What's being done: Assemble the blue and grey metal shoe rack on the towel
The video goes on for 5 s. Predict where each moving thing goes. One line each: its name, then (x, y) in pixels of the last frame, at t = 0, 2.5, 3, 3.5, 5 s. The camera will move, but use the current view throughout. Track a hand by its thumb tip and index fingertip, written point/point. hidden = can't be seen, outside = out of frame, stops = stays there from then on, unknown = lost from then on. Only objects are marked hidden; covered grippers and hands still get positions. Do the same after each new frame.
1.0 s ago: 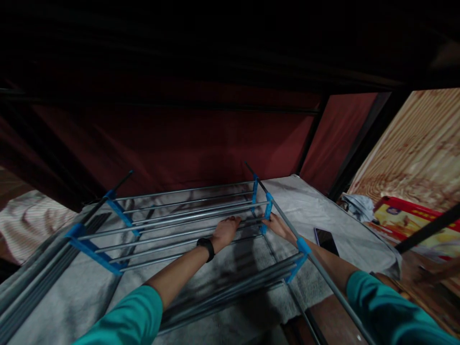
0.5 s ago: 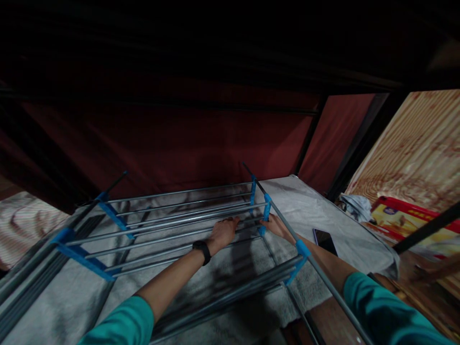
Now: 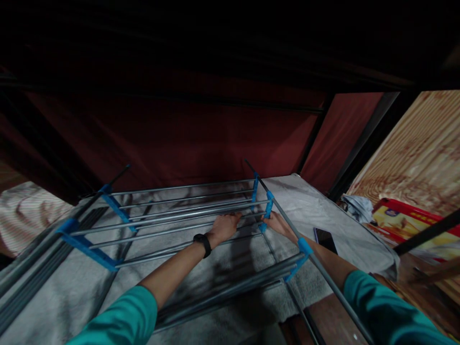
grey metal rod: (193, 238) (215, 238) (212, 237) (211, 235) (210, 234)
left hand: (238, 221)/(241, 219) (125, 273)/(131, 260) unknown
right hand: (263, 220)/(266, 222) (209, 248)/(204, 246) (203, 245)/(204, 249) (202, 244)/(204, 249) (200, 241)/(200, 243)

